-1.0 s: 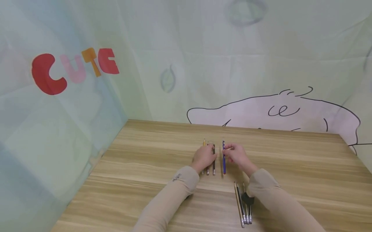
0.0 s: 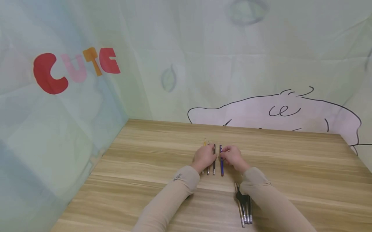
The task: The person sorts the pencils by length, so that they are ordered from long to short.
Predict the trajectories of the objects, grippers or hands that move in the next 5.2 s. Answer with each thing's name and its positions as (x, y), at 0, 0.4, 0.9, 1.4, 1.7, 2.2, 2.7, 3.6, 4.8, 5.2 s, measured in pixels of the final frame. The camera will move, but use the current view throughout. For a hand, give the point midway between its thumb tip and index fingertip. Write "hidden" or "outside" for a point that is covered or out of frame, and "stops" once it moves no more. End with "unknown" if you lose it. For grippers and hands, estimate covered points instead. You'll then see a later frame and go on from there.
left hand: (208, 152) (209, 152) (209, 151) (209, 151) (210, 151) (210, 151) (212, 147) (224, 165) (229, 191) (229, 192)
right hand: (213, 153) (213, 154) (212, 154) (212, 154) (212, 153) (214, 152) (221, 149) (229, 160) (235, 184) (234, 187)

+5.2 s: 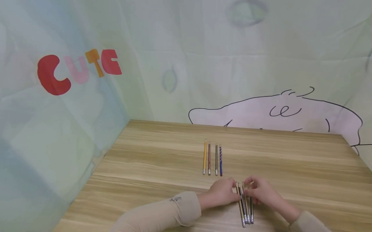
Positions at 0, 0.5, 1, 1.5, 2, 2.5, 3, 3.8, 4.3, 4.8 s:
yellow striped pencil: (240, 205) (239, 205) (235, 202) (231, 200) (229, 199) (228, 199) (229, 198) (230, 190) (231, 182) (231, 175)
tan striped pencil: (246, 204) (246, 203) (246, 203) (245, 203) (245, 203) (246, 203) (246, 203) (247, 192) (246, 180) (242, 175)
left hand: (230, 192) (232, 193) (229, 192) (227, 191) (227, 192) (226, 191) (227, 190) (227, 181) (227, 172) (224, 166)
right hand: (235, 187) (234, 189) (234, 190) (233, 190) (233, 190) (234, 190) (233, 190) (236, 181) (238, 170) (235, 166)

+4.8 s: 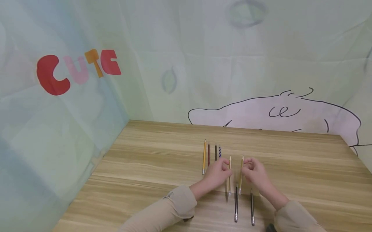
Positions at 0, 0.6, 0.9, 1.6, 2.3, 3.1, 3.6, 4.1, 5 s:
yellow striped pencil: (230, 175) (231, 175) (230, 175) (230, 173) (228, 162) stops
tan striped pencil: (241, 175) (239, 177) (238, 177) (237, 175) (237, 166) (238, 165) stops
left hand: (223, 166) (224, 166) (224, 166) (224, 163) (222, 153) (219, 153) (219, 157) stops
right hand: (235, 166) (231, 169) (231, 168) (230, 165) (229, 157) (230, 156) stops

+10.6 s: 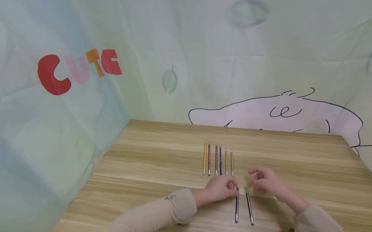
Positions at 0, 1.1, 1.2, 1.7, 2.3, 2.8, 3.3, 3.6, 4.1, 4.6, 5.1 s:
longer black pencil: (237, 203) (237, 203) (236, 203) (235, 202) (233, 201) (234, 197) (237, 189) (238, 182) (238, 178) stops
shorter black pencil: (249, 207) (250, 207) (250, 206) (251, 206) (252, 206) (251, 200) (249, 189) (248, 184) (247, 179) stops
left hand: (230, 189) (232, 193) (232, 193) (231, 193) (230, 194) (232, 191) (233, 184) (231, 178) (231, 173) stops
right hand: (240, 176) (238, 194) (237, 195) (238, 197) (239, 196) (238, 194) (238, 183) (239, 177) (238, 174) stops

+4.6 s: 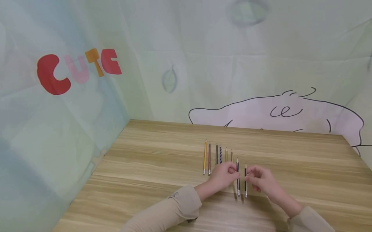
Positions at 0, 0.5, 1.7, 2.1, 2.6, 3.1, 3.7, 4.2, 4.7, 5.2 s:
longer black pencil: (238, 177) (239, 177) (238, 165) stops
shorter black pencil: (246, 180) (246, 180) (248, 168) (249, 165) (249, 164) (248, 163) (250, 164) (251, 164) (250, 163) (248, 164)
left hand: (231, 172) (232, 172) (232, 159) stops
right hand: (237, 175) (237, 175) (240, 162) (241, 159) stops

